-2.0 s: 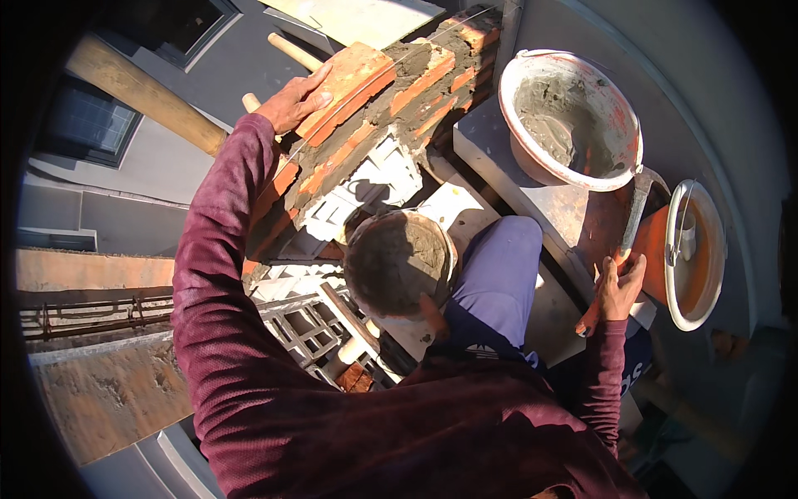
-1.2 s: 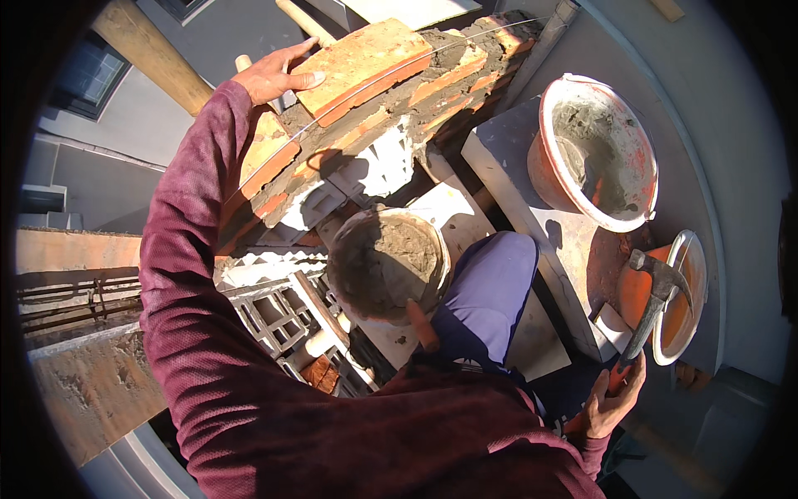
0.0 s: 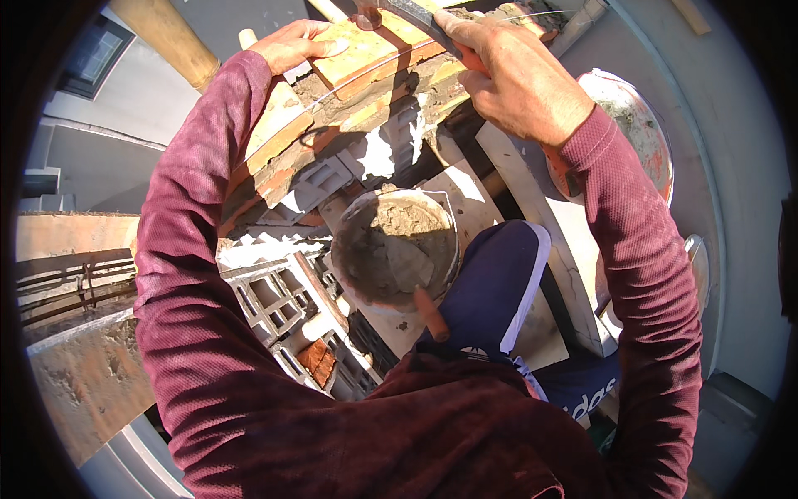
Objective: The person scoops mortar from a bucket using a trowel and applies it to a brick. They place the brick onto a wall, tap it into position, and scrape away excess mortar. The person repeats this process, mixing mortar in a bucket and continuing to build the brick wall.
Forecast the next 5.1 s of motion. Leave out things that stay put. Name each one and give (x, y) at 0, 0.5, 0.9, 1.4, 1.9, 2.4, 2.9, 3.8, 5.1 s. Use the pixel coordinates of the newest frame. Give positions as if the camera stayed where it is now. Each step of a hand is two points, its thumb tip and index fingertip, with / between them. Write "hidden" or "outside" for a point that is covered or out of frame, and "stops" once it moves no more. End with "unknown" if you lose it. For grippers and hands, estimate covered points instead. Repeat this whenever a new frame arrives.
claw hammer with orange handle: (456, 47) (459, 68) (457, 70) (446, 67) (429, 77) (499, 60) (522, 90) (611, 287) (603, 290)
wooden-handled trowel: (414, 279) (414, 279) (414, 279) (414, 279) (414, 279) (414, 279) (414, 279) (414, 279) (461, 85)
red clay brick: (369, 47) (369, 52) (365, 53) (366, 56) (376, 57) (381, 55) (391, 46) (390, 51) (380, 46)
left hand: (346, 49)/(350, 43) (346, 50)/(346, 46) (338, 56)/(343, 46) (336, 58)/(344, 45) (334, 64)/(343, 49) (337, 61)/(347, 34) (335, 57)/(349, 32) (332, 52)/(341, 21) (342, 50)/(356, 21)
right hand: (482, 72)/(447, 17) (485, 97)/(454, 40) (480, 100)/(447, 47) (464, 104)/(440, 58) (451, 114)/(435, 78) (513, 66)/(488, 37) (523, 115)/(513, 58) (605, 281)/(612, 276) (514, 42)/(510, 44)

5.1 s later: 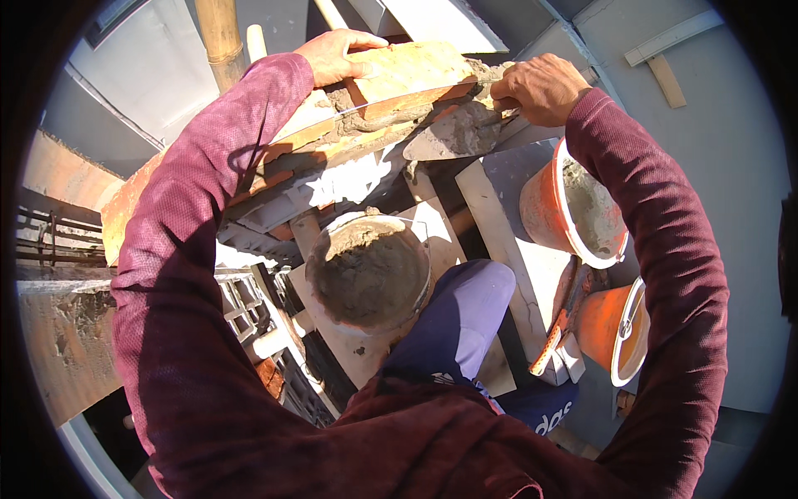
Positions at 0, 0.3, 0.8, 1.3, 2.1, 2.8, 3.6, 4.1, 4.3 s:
wooden-handled trowel: (466, 127) (441, 123) (414, 131) (389, 135) (402, 88) (502, 207) (609, 169) (439, 7) (414, 20)
left hand: (366, 70)/(384, 47) (367, 71)/(384, 48) (371, 67)/(382, 48) outside/(355, 47) outside/(309, 30) (513, 377)/(499, 302) outside (467, 157)/(434, 102) (454, 134)/(412, 96)
right hand: (520, 100)/(515, 101) (501, 89)/(488, 89) (481, 103)/(471, 94) (485, 134)/(466, 105) (499, 131)/(500, 113) (519, 230)/(503, 239) (632, 244)/(617, 207) (496, 34)/(483, 33) (455, 38)/(448, 36)

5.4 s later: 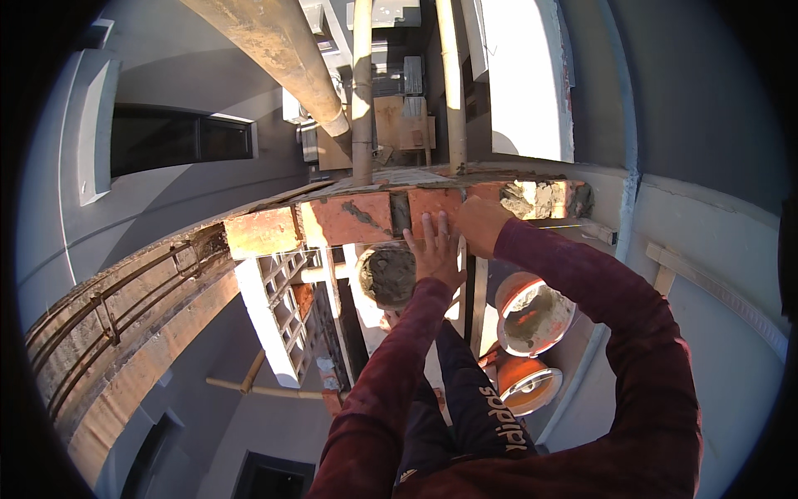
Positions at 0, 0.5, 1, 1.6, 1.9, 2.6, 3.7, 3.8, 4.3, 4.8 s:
wooden-handled trowel: (463, 182) (443, 192) (476, 300) (409, 311) (480, 396) (497, 446) (489, 445) (491, 444) (460, 436) (438, 424)
small plastic cup: (527, 385) (527, 385) (527, 385) (527, 385) (527, 385) (516, 375) (526, 400) (528, 407) (380, 330) (355, 305)
left hand: (464, 268)/(453, 226) (460, 259)/(456, 223) (431, 379)/(420, 353) (385, 421)/(380, 405) (426, 413)/(426, 408) (523, 380)/(529, 375) (530, 397)/(532, 394) (531, 406)/(533, 401) (376, 323)/(372, 323) (351, 297)/(346, 296)
right hand: (473, 237)/(473, 229) (458, 238)/(458, 225) (505, 346)/(506, 334) (397, 335)/(403, 335) (457, 434)/(463, 422) (475, 468)/(470, 464) (473, 463)/(465, 459) (472, 465)/(465, 461) (442, 467)/(441, 461) (420, 458)/(420, 450)

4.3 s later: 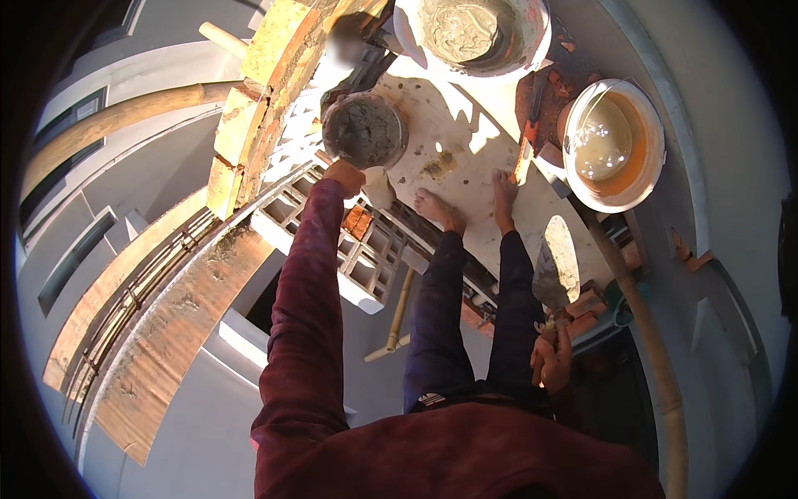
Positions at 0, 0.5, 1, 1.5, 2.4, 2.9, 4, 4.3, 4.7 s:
wooden-handled trowel: (555, 277) (506, 267) (470, 256) (465, 254) (428, 216) (384, 138) (400, 118) (387, 144) (386, 90)
small plastic cup: (377, 187) (363, 187) (357, 184) (363, 194) (447, 141) (619, 156) (576, 164) stops
grey mortar-coated bucket: (364, 132) (364, 132) (364, 132) (364, 132) (364, 132) (364, 132) (388, 127) (381, 138) (386, 136)
left hand: (357, 182)/(357, 185) (347, 181)/(346, 184) (343, 182)/(341, 182) (348, 184)/(343, 192) (426, 131)/(436, 122) (618, 155)/(613, 141) (349, 114)/(353, 119) (344, 118)/(345, 112) (353, 127)/(345, 112)
right hand: (542, 341)/(543, 329) (496, 333)/(498, 320) (472, 319)/(472, 306) (471, 309)/(469, 290) (427, 237)/(429, 229) (418, 195)/(412, 182) (428, 126)/(426, 120) (437, 163)/(423, 141) (433, 110)/(430, 96)

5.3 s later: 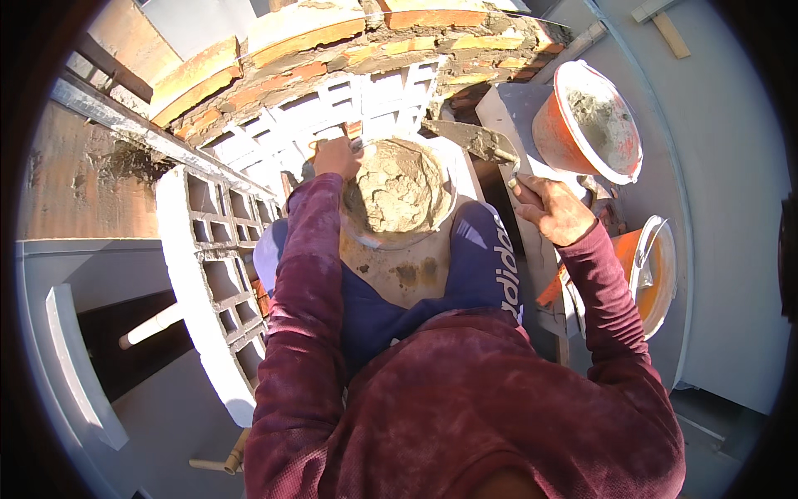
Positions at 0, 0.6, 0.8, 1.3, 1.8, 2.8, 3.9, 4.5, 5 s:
wooden-handled trowel: (483, 145) (379, 174) (389, 199) (459, 165) (421, 209) (412, 217) (436, 164) (405, 216) (381, 198)
grey mortar-coated bucket: (397, 190) (395, 193) (405, 191) (416, 194) (403, 192) (399, 200) (413, 187) (405, 193) (402, 193)
left hand: (359, 157)/(351, 151) (365, 144)/(363, 148) (366, 147)/(365, 152) (391, 152)/(384, 155) (354, 151)/(358, 147) (366, 156)/(367, 155) (383, 139)/(384, 137) (365, 154)/(368, 155) (367, 148)/(367, 147)
right hand: (525, 214)/(520, 189) (423, 200)/(417, 182) (440, 230)/(436, 218) (489, 208)/(493, 198) (433, 232)/(435, 219) (422, 254)/(427, 248) (466, 182)/(456, 166) (425, 248)/(423, 241) (434, 203)/(416, 209)

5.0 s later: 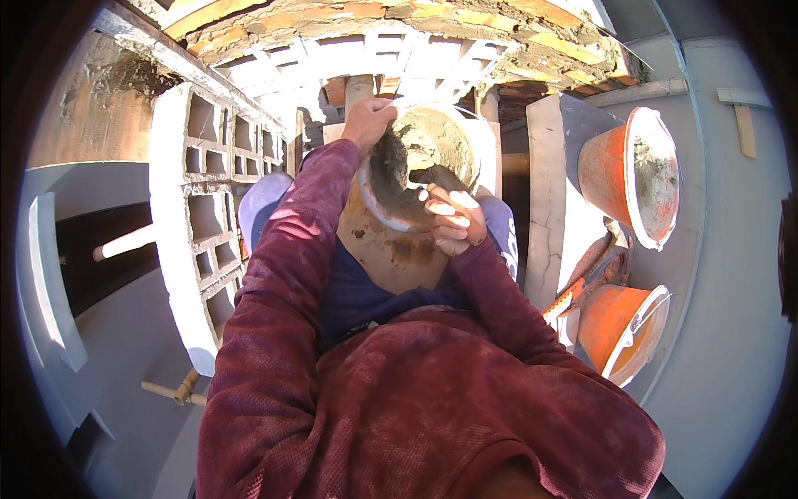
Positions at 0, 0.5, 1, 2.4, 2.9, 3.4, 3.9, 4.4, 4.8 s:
wooden-handled trowel: (401, 172) (444, 181) (429, 195) (465, 161) (442, 208) (448, 217) (465, 129) (454, 180) (435, 204)
grey mortar-coated bucket: (420, 166) (436, 171) (421, 175) (433, 175) (422, 176) (433, 173) (430, 170) (427, 175) (422, 177)
left hand: (399, 110)/(399, 109) (431, 115)/(430, 107) (408, 121)/(408, 117) (430, 116)/(429, 107) (421, 124)/(422, 118) (428, 117)/(421, 106) (420, 115)/(421, 107) (403, 123)/(407, 115) (402, 120)/(402, 116)
right hand: (458, 195)/(437, 195) (471, 212)/(469, 195) (455, 235)/(454, 232) (506, 196)/(513, 197) (458, 243)/(467, 238) (473, 261)/(482, 255) (506, 186)/(504, 170) (486, 213)/(486, 205) (444, 242)/(452, 236)

